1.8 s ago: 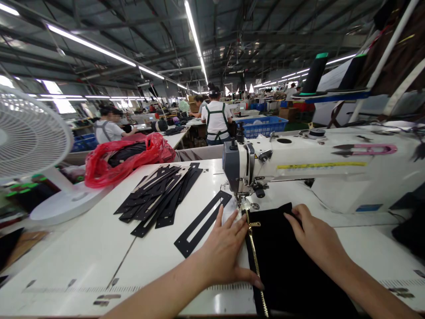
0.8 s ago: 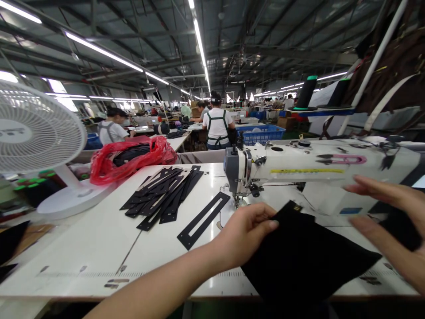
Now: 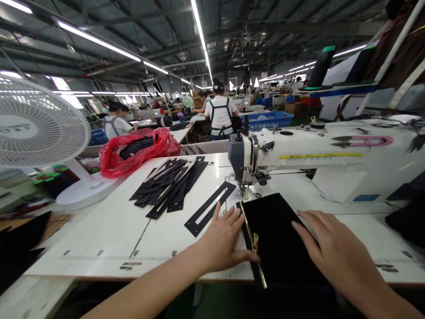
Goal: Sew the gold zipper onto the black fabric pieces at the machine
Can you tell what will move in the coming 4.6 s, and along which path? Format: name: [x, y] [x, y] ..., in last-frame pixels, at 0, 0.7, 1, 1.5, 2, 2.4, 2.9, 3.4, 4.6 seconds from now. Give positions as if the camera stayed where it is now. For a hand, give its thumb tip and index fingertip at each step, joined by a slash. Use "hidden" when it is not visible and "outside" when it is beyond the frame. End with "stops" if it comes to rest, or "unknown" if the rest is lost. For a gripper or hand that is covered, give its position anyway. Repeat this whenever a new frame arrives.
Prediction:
black fabric panel with gold zipper: [282, 241] [282, 233] [283, 230] [279, 236] [279, 229] [278, 234] [276, 232] [279, 222] [281, 226]
black slotted zipper frame strip: [211, 208] [211, 208] [211, 208] [222, 235] [233, 243] [224, 238] [249, 234] [247, 224] [247, 227]
left hand: [258, 257]/[250, 214] [265, 259]/[255, 202] [266, 263]/[258, 202] [215, 237]/[217, 231] [220, 257]/[231, 246] [221, 223]/[231, 214] [242, 217]/[248, 211] [239, 216]/[246, 212] [239, 218]/[246, 212]
right hand: [295, 227]/[295, 218] [283, 215]/[284, 197] [264, 229]/[259, 211] [261, 219]/[252, 204] [262, 217]/[251, 204] [260, 220]/[248, 205] [258, 222]/[246, 205] [258, 218]/[247, 201] [258, 225]/[246, 208]

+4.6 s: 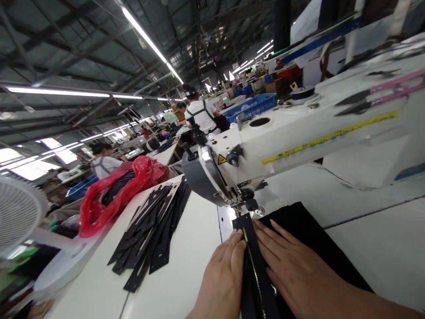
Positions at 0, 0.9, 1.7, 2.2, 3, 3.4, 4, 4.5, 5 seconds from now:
black fabric panel with gold zipper: [302, 257] [281, 229] [289, 229] [292, 239] [286, 229] stops
black slotted zipper frame strip: [254, 273] [248, 247] [251, 248] [254, 255] [251, 246] stops
left hand: [239, 259]/[248, 245] [244, 233]/[248, 224] [246, 233]/[248, 226] [244, 239]/[248, 226] [244, 232]/[249, 226] [245, 232]/[251, 226] [245, 232]/[249, 225] [246, 233]/[251, 227] [247, 230]/[253, 226]
right hand: [270, 262]/[246, 239] [268, 237]/[242, 217] [263, 236]/[241, 217] [259, 239]/[242, 217] [270, 242]/[242, 225] [270, 242]/[241, 224] [271, 238]/[244, 222] stops

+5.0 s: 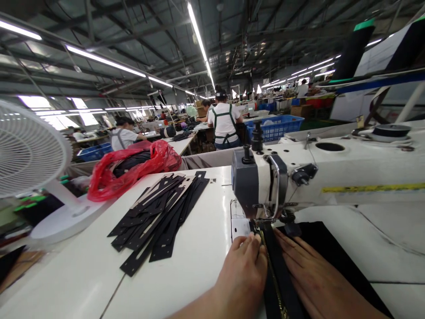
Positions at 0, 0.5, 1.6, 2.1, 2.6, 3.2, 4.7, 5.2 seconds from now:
black fabric panel with gold zipper: [315, 268] [316, 274] [326, 286] [319, 271] [313, 254] [309, 238] [307, 238] [303, 226]
black slotted zipper frame strip: [276, 276] [274, 279] [279, 283] [278, 273] [272, 253] [268, 237] [266, 238] [265, 228]
left hand: [266, 253]/[270, 251] [265, 254]/[269, 250] [273, 288]/[273, 273] [269, 273]/[271, 265] [264, 254]/[266, 248] [258, 247]/[264, 246] [264, 268]/[268, 263] [260, 247]/[262, 247]

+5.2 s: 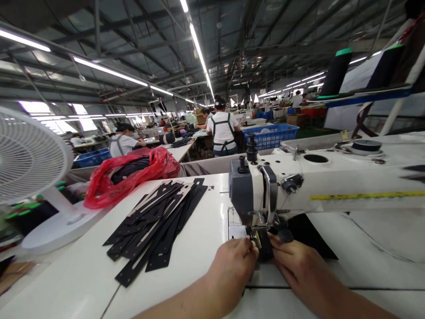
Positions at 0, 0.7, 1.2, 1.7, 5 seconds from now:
black fabric panel with gold zipper: [297, 234] [296, 228] [297, 227] [296, 228] [313, 286]
black slotted zipper frame strip: [261, 236] [259, 234] [258, 234] [259, 234] [297, 249]
left hand: [256, 256]/[258, 256] [252, 249]/[255, 250] [251, 248]/[252, 251] [250, 252]/[253, 250] outside
right hand: [279, 256]/[269, 263] [275, 241]/[269, 247] [274, 239]/[268, 245] [274, 240]/[266, 243] unknown

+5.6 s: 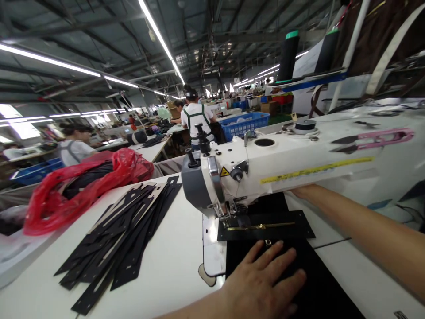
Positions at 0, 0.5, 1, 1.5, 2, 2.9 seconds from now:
black fabric panel with gold zipper: [276, 253] [273, 250] [267, 257] [271, 256] stops
left hand: [300, 312]/[306, 275] [302, 310]/[307, 273] [220, 242]/[226, 237] [220, 236]/[226, 237] [223, 239]/[228, 240] [221, 239]/[227, 241]

